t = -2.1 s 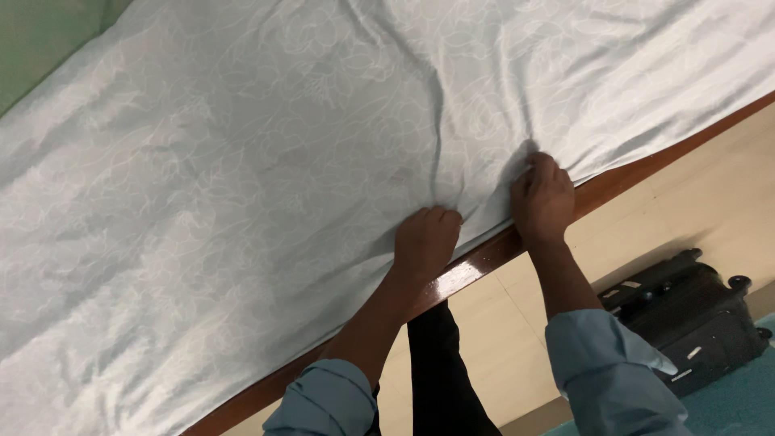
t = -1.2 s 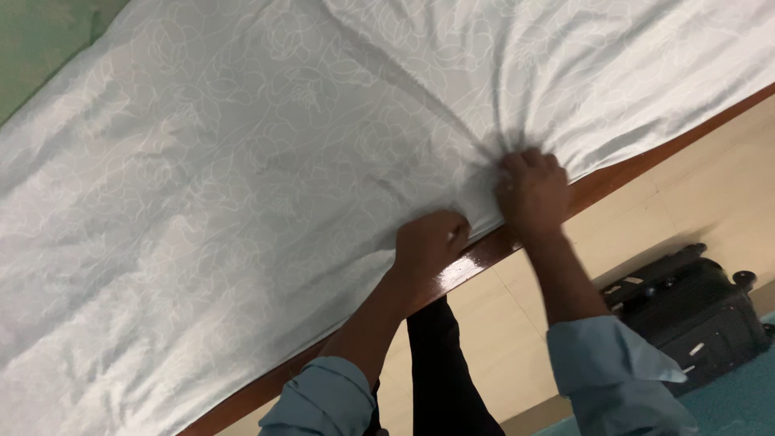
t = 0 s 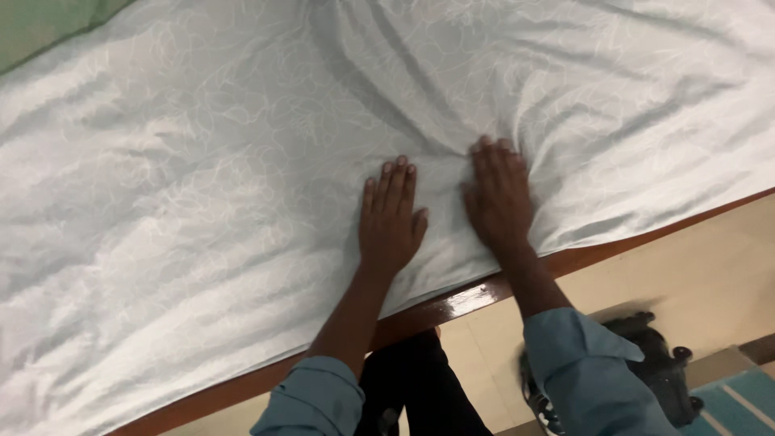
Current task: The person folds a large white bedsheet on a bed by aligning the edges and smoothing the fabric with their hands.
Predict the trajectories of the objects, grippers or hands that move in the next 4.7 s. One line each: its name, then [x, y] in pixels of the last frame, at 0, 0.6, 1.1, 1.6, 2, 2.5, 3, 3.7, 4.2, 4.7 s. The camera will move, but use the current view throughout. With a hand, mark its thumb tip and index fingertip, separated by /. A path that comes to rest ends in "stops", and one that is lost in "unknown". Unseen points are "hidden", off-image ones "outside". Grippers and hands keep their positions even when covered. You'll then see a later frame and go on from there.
white patterned bedsheet: [327, 170] [370, 179] [513, 142] [636, 92] [648, 86] [637, 90] [631, 96] [636, 99] [623, 102] [559, 105]
left hand: [424, 211]/[410, 169] [468, 234]/[464, 193] [582, 208]/[577, 163] [728, 163]/[721, 134] [750, 152]/[745, 116] outside outside outside [772, 180]/[767, 175] [616, 137]/[615, 112]
right hand: [464, 183]/[478, 146] [500, 201]/[509, 166] [638, 168]/[651, 134] [726, 157]/[734, 128] [757, 137]/[761, 105] outside outside outside outside [625, 131]/[623, 102]

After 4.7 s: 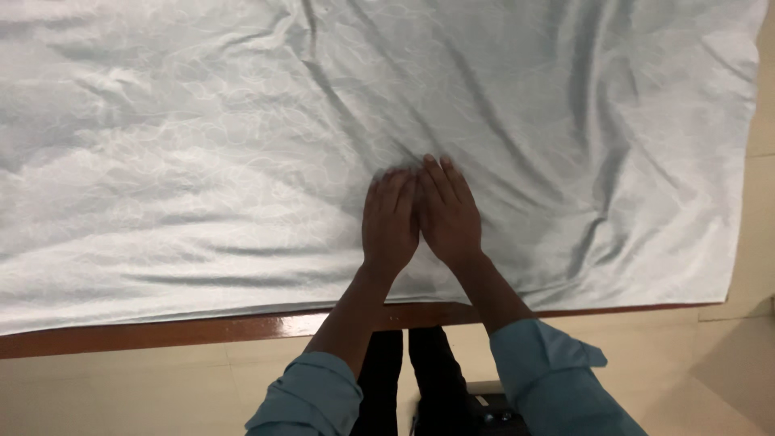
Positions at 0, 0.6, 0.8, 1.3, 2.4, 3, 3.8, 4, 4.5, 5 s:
white patterned bedsheet: [363, 151] [327, 137] [319, 134] [309, 117] [282, 119] [284, 124] [301, 123] [306, 128] [308, 130] [309, 134]
left hand: [414, 202]/[415, 176] [390, 187]/[382, 148] [389, 146]/[376, 105] [345, 80]/[323, 35] [323, 60]/[309, 14] [319, 62]/[307, 18] [380, 58]/[364, 6] [380, 59]/[362, 8] [376, 58]/[362, 6] [374, 56]/[369, 7]
right hand: [428, 199]/[427, 169] [471, 151]/[487, 114] [406, 124]/[407, 88] [424, 60]/[426, 19] outside [475, 15]/[494, 20] [458, 13]/[472, 22] [473, 12]/[487, 20] [495, 8]/[508, 23] [517, 3]/[519, 24]

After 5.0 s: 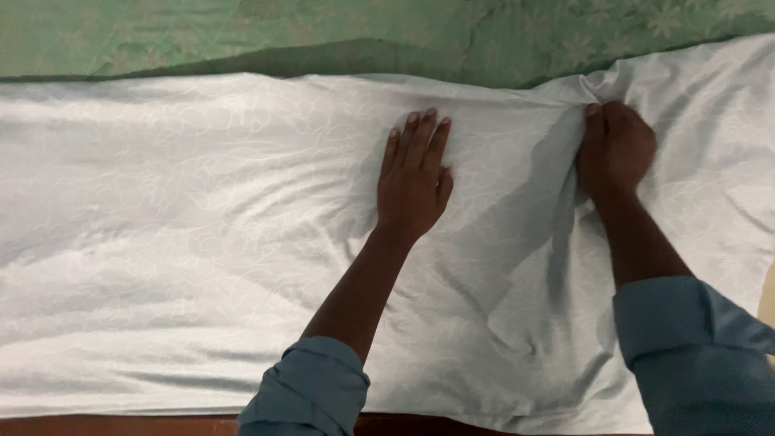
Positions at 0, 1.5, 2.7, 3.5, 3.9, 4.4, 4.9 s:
white patterned bedsheet: [369, 242] [490, 253] [399, 238] [405, 244] [433, 249] [532, 265] [646, 291]
left hand: [445, 166]/[443, 121] [625, 307]/[617, 263] [464, 338]/[461, 302] [480, 346]/[484, 312] [513, 347]/[506, 309] [663, 398]/[661, 359] outside
right hand: [595, 108]/[596, 125] [666, 251]/[679, 219] [496, 321]/[502, 292] [499, 336]/[500, 313] [608, 345]/[616, 316] [675, 380]/[681, 353] outside

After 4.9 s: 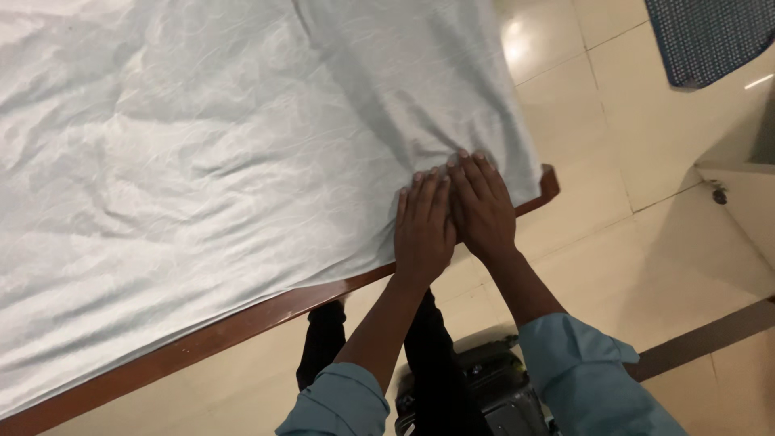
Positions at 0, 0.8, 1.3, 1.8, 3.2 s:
white patterned bedsheet: [242, 151] [253, 168] [240, 157] [237, 148] [224, 182]
left hand: [449, 213]/[442, 177] [464, 203]/[467, 196] [480, 210]/[483, 202] [446, 239]/[453, 227] [430, 228]/[416, 187]
right hand: [453, 189]/[453, 163] [489, 188]/[493, 159] [521, 180]/[522, 174] [536, 183]/[539, 179] [473, 207]/[490, 171]

